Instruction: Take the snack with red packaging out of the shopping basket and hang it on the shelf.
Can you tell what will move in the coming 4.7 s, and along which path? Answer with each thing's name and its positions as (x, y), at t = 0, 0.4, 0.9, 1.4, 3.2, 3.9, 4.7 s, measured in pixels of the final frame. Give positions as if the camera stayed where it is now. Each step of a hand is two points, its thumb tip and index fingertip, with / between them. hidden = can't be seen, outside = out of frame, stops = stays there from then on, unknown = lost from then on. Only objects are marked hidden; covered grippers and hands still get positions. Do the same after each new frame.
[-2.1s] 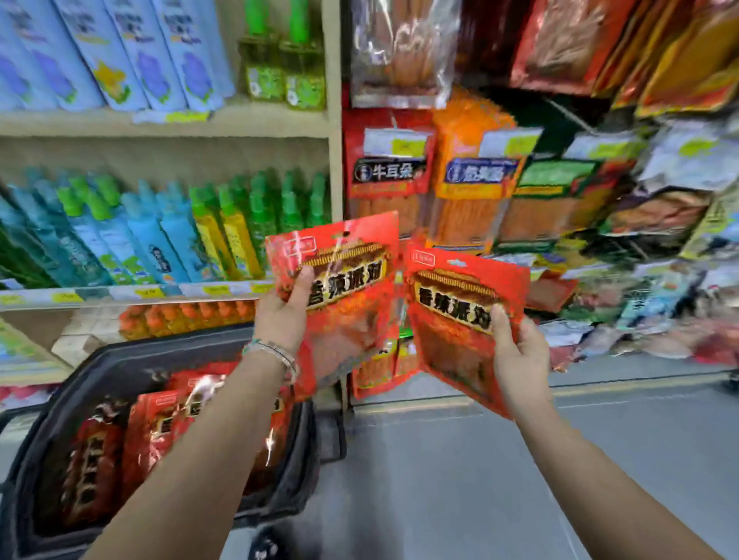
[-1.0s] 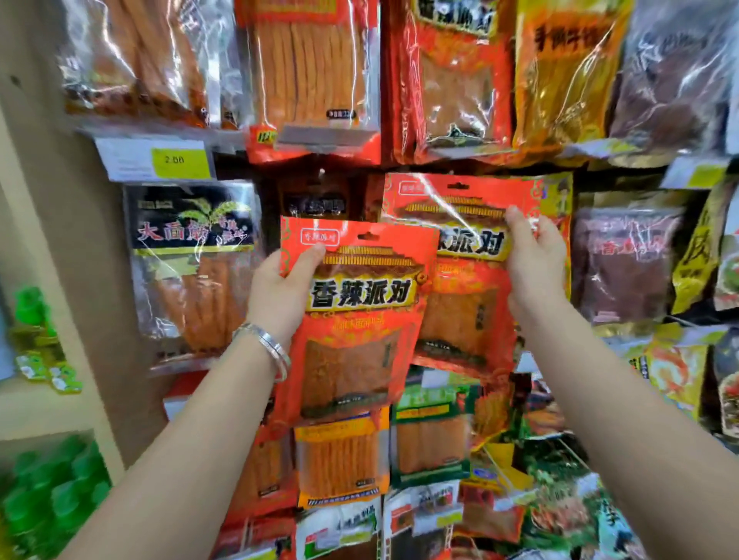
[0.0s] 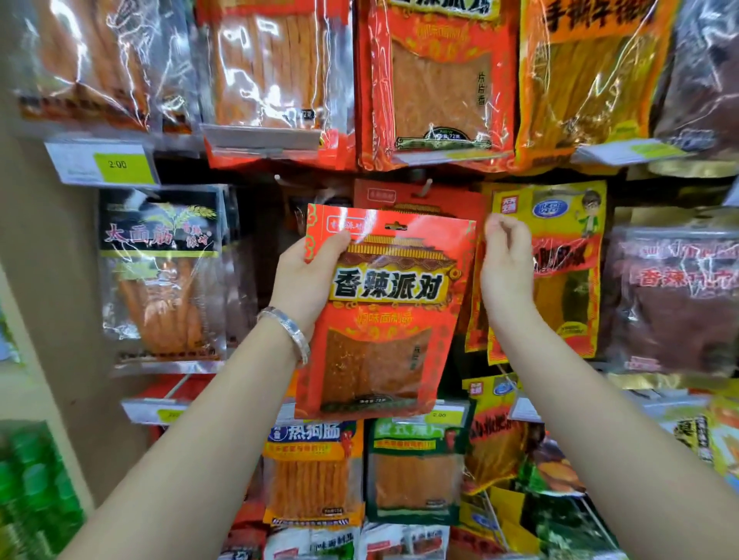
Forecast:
red snack packet: (385, 312) (433, 309) (435, 267) (420, 270) hidden hidden hidden
left hand: (350, 230)/(360, 240) (376, 224)/(359, 182) (396, 211)/(393, 156) (385, 270)/(388, 221) outside unknown
right hand: (489, 216)/(479, 215) (474, 209)/(487, 217) (484, 169)/(497, 182) (478, 231)/(513, 208) outside outside outside

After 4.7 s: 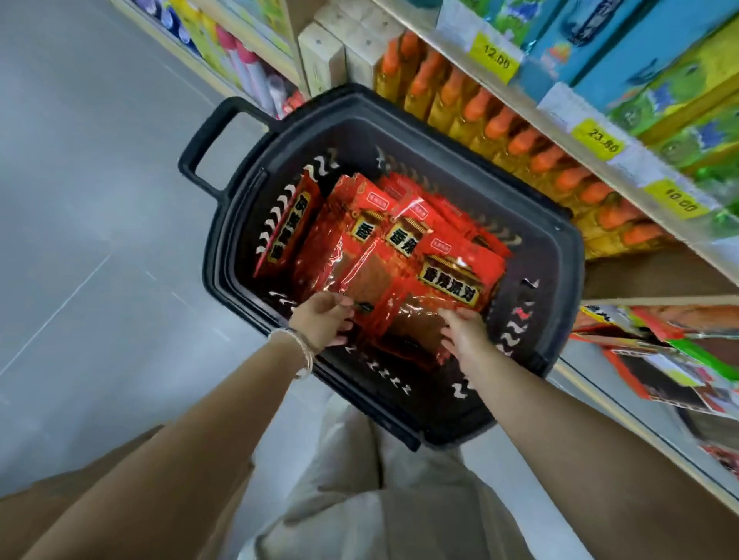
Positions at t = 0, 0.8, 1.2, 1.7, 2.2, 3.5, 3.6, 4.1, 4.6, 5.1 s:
red snack packet: (436, 294) (450, 274) (391, 275) (360, 284) (358, 287) hidden hidden hidden hidden hidden
red snack packet: hidden hidden (474, 263) (444, 289) (439, 296) hidden hidden hidden hidden hidden
left hand: (344, 306)/(351, 302) (365, 286)/(362, 286) (369, 258)/(361, 267) (346, 276)/(340, 276) (322, 266)/(345, 304) unknown
right hand: (436, 308)/(443, 308) (465, 275)/(464, 283) (441, 260)/(437, 268) (455, 290)/(467, 312) (473, 279)/(461, 293) unknown

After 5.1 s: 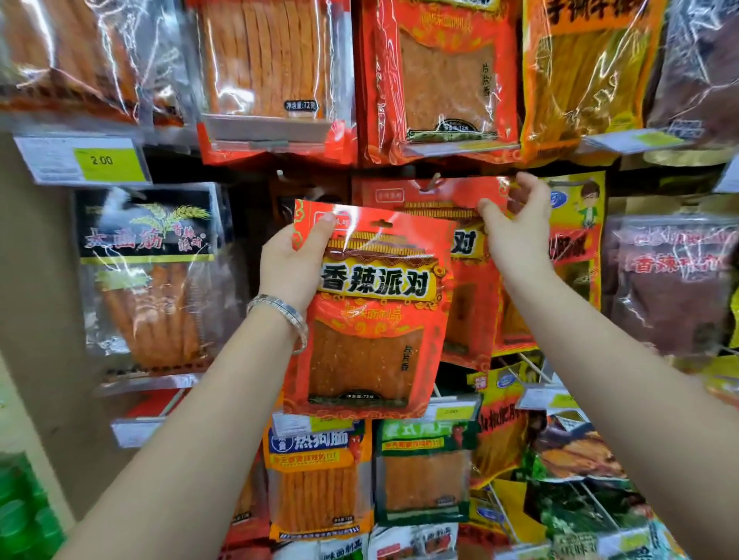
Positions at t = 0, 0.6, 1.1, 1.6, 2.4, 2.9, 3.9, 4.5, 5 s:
red snack packet: (369, 309) (448, 290) (444, 278) (424, 269) (409, 264) stops
left hand: (334, 211)/(334, 236) (377, 199)/(377, 147) (406, 199)/(410, 143) (396, 326)/(404, 276) (400, 311)/(395, 283) outside unknown
right hand: (485, 197)/(508, 179) (486, 174)/(486, 180) (480, 174)/(485, 185) (444, 294)/(454, 252) (435, 292)/(428, 286) outside outside outside outside

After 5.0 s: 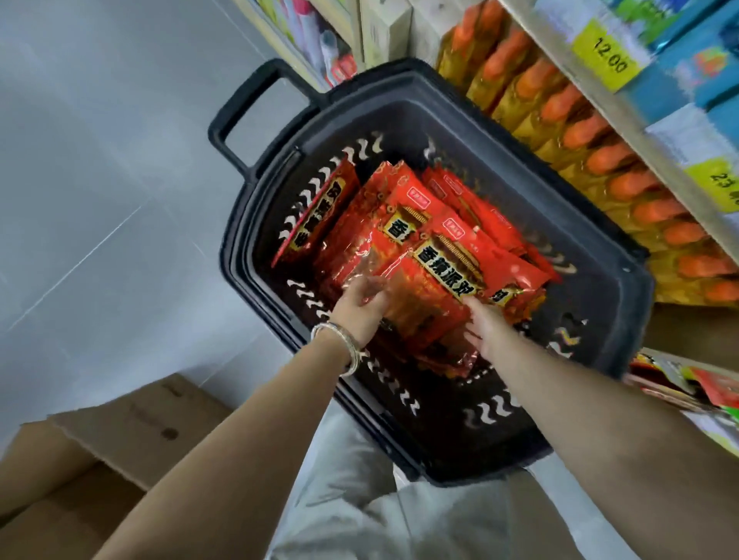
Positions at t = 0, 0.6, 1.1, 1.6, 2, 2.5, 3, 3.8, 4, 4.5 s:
red snack packet: (436, 281) (417, 300) (378, 256) (403, 254) (412, 271) (717, 348) hidden hidden hidden hidden
red snack packet: hidden (488, 254) (469, 303) (464, 303) (486, 302) outside outside hidden hidden hidden
left hand: (389, 289)/(389, 280) (390, 267)/(372, 235) (353, 232)/(344, 240) (378, 233)/(368, 237) (381, 253)/(373, 265) (654, 354)/(610, 389) unknown
right hand: (457, 296)/(464, 303) (471, 292)/(466, 297) (482, 301)/(493, 315) (490, 321)/(497, 325) (495, 299)/(488, 314) outside unknown

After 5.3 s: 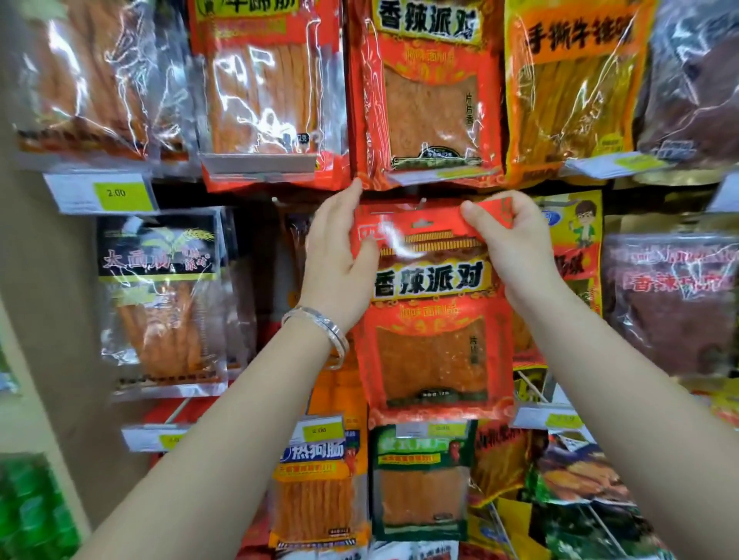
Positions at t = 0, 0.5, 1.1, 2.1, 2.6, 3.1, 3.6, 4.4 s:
red snack packet: (433, 309) (426, 293) (389, 272) (306, 354) stops
left hand: (368, 232)/(355, 176) (404, 254)/(387, 187) (389, 333)/(383, 277) outside unknown
right hand: (463, 200)/(475, 211) (458, 200)/(475, 204) (422, 305)/(429, 270) outside outside outside outside outside

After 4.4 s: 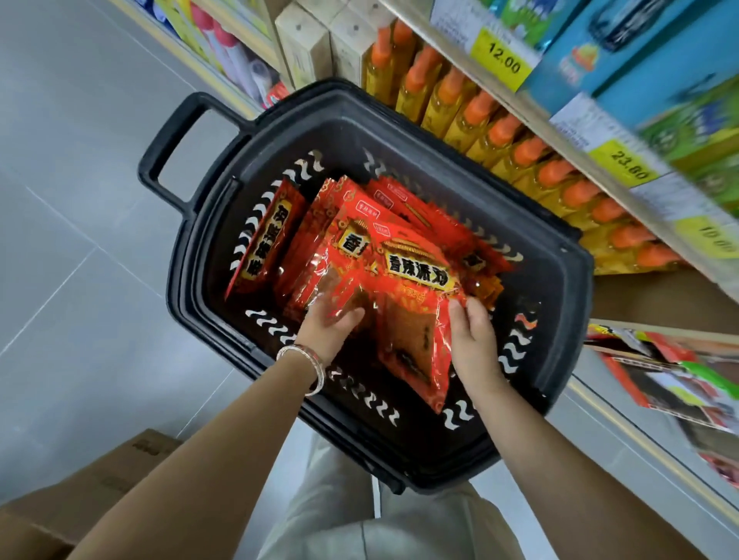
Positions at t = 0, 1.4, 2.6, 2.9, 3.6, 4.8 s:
red snack packet: (413, 306) (325, 297) hidden hidden hidden hidden
left hand: (364, 307)/(344, 285) (311, 287)/(302, 286) unknown
right hand: (451, 299)/(439, 305) (475, 333)/(468, 339) unknown

